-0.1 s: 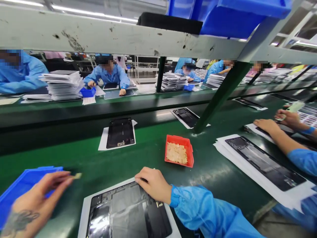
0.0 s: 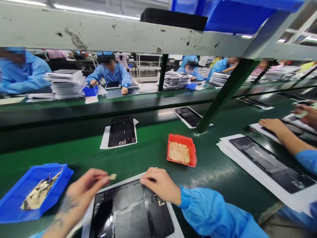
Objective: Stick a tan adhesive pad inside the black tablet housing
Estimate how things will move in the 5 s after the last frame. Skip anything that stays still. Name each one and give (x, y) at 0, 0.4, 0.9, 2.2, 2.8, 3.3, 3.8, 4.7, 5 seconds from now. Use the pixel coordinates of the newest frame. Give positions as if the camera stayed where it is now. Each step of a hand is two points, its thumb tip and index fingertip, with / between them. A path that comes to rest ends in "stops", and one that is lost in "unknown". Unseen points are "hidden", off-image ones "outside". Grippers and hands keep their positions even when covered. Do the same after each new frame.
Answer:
small tan adhesive pad: hidden (171, 167) (187, 154) (186, 155) (190, 151) (186, 155) (183, 154) (180, 155) (175, 158)
black tweezers: (152, 179) (186, 165) (200, 156) (201, 157) (204, 155) (201, 158) (198, 160) (198, 161) (198, 157)
right hand: (143, 179)/(141, 181) (173, 166)/(174, 170) (188, 154)/(187, 158) (191, 153)/(190, 158) (195, 150)/(195, 156) (191, 154)/(190, 160) (188, 155)/(185, 156) (192, 157)/(191, 162) (194, 153)/(190, 152)

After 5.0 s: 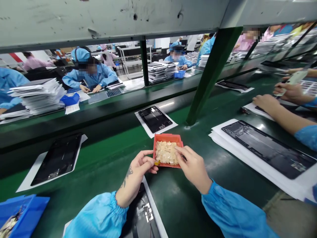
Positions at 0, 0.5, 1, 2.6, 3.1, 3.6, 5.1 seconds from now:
small tan adhesive pad: (157, 163) (131, 187) (85, 214) outside (75, 227) (86, 214) (85, 216)
black tweezers: (183, 157) (188, 152) (142, 181) outside (112, 183) (97, 190) (102, 191)
left hand: (154, 161)/(154, 154) (126, 183)/(129, 172) (75, 210)/(89, 189) outside/(78, 215) (66, 228)/(77, 209) (73, 228)/(85, 220) outside/(88, 222)
right hand: (179, 153)/(174, 152) (182, 146)/(181, 150) (134, 183)/(137, 182) outside (102, 193)/(110, 189) (89, 191)/(101, 188) (92, 199)/(97, 198)

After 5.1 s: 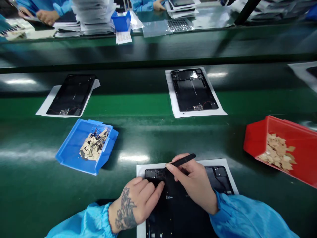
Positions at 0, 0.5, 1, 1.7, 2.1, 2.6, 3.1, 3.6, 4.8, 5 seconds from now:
black tweezers: (181, 161) (182, 162) (187, 162) (182, 161) (182, 161) (181, 161) (181, 162) (181, 162) (189, 172) (191, 167)
left hand: (155, 191)/(164, 182) (154, 189)/(165, 181) (156, 188)/(165, 180) (157, 186)/(164, 180) (156, 187)/(165, 181) (156, 187)/(164, 180) (156, 186)/(165, 179) (160, 191)/(159, 182) (162, 190)/(158, 170) (161, 192)/(158, 172)
right hand: (170, 164)/(173, 164) (170, 164)/(173, 166) (173, 163)/(178, 164) (168, 163)/(172, 163) (168, 163)/(172, 163) (169, 163)/(172, 163) (169, 163)/(171, 163) (168, 164)/(172, 164) (174, 169)/(176, 169) (176, 167)/(178, 167)

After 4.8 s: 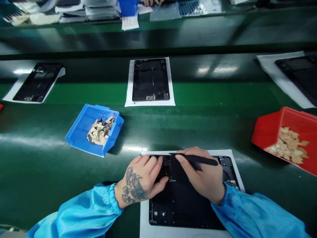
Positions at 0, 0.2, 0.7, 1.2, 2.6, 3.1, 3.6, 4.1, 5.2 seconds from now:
black tablet housing with white liner sheet: (191, 195) (191, 195) (191, 195) (191, 195) (191, 195) (191, 195) (188, 187) (186, 118) (134, 72)
black tweezers: (196, 159) (197, 155) (198, 155) (193, 150) (188, 161) (211, 149) (202, 151) (207, 85) hidden
left hand: (166, 176)/(163, 157) (165, 177)/(163, 159) (167, 181)/(166, 164) (165, 179)/(166, 161) (161, 175)/(165, 160) (161, 170)/(164, 158) (164, 174)/(169, 161) (162, 196)/(165, 188) (168, 188)/(166, 180)
right hand: (179, 156)/(182, 156) (182, 155)/(184, 155) (180, 155)/(184, 156) (180, 150)/(185, 150) (174, 160)/(177, 160) (200, 149)/(191, 152) (196, 153)/(197, 156) (198, 89)/(201, 91) unknown

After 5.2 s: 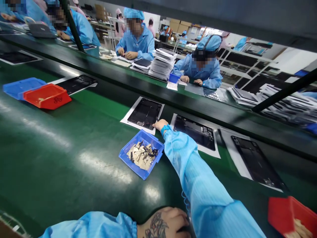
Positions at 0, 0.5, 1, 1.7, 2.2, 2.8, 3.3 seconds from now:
black tablet housing with white liner sheet: (145, 113) (145, 113) (154, 109) (204, 144) outside outside outside
left hand: outside/(187, 236) outside/(183, 236) outside/(186, 237) (186, 225)/(192, 217) (180, 186)/(182, 174) outside outside

